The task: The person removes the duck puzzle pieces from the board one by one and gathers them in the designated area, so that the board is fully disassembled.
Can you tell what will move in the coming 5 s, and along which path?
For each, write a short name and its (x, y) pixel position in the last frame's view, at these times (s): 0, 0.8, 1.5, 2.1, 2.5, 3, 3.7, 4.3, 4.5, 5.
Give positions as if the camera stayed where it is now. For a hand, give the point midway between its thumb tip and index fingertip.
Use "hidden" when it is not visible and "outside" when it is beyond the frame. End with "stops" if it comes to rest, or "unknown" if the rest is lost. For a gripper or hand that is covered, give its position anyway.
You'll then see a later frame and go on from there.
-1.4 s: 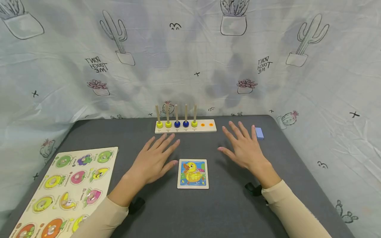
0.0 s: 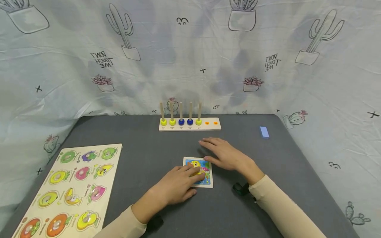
left hand: (200, 185) (204, 188) stops
right hand: (200, 152) (193, 155) (189, 158) (188, 162) (188, 162) (188, 161) (188, 163) (189, 165) (188, 166) (187, 162)

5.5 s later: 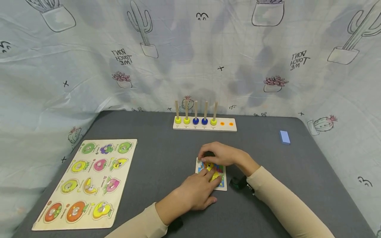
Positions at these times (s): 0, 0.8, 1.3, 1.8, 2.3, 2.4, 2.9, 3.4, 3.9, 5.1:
blue jigsaw piece with orange duck beak: (202, 163) (202, 163) (203, 153) (215, 152) (227, 154) (229, 154) (237, 157) (241, 161) stops
right hand: (199, 162) (199, 160) (203, 150) (210, 146) (222, 149) (224, 149) (233, 153) (237, 157) (237, 158) (234, 156)

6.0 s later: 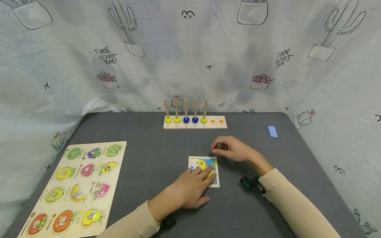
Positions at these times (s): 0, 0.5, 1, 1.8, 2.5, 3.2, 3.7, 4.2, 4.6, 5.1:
jigsaw piece with yellow duck head: (203, 163) (203, 163) (203, 163) (203, 163) (202, 164) (204, 162) (206, 156) (211, 157) (218, 158) (232, 159)
right hand: (211, 152) (201, 156) (195, 160) (195, 164) (193, 163) (195, 161) (199, 153) (204, 151) (210, 153) (224, 156)

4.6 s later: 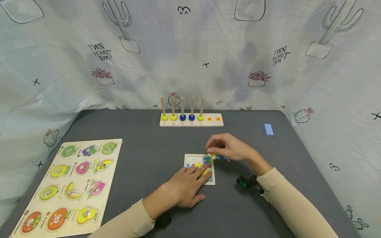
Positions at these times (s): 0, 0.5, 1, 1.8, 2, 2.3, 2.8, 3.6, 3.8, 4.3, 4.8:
jigsaw piece with yellow duck head: (214, 157) (228, 158) (237, 158) (239, 158) (239, 158) (239, 157) (237, 155) (239, 156) (239, 156) (239, 156) hidden
right hand: (207, 151) (220, 154) (231, 156) (233, 157) (233, 157) (233, 157) (233, 157) (233, 151) (232, 149) (222, 147) (213, 148)

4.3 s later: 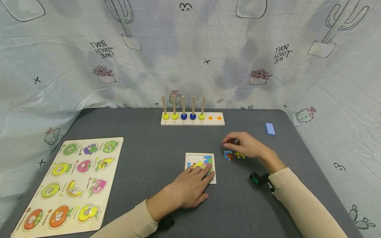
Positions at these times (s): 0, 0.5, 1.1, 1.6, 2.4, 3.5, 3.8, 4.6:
blue and green jigsaw piece with pink tab: (208, 159) (208, 159) (208, 159) (208, 159) (209, 160) (211, 157) (215, 154) (230, 155)
right hand: (223, 146) (214, 148) (206, 153) (202, 159) (202, 160) (209, 154) (213, 150) (227, 150)

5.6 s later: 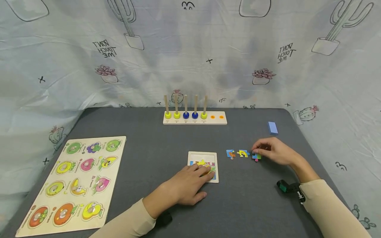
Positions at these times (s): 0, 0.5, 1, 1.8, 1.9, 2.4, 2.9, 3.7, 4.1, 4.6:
right hand: (254, 153) (253, 151) (253, 149) (247, 146) (244, 146) (227, 148) (214, 149) (196, 154) (191, 157) (188, 156)

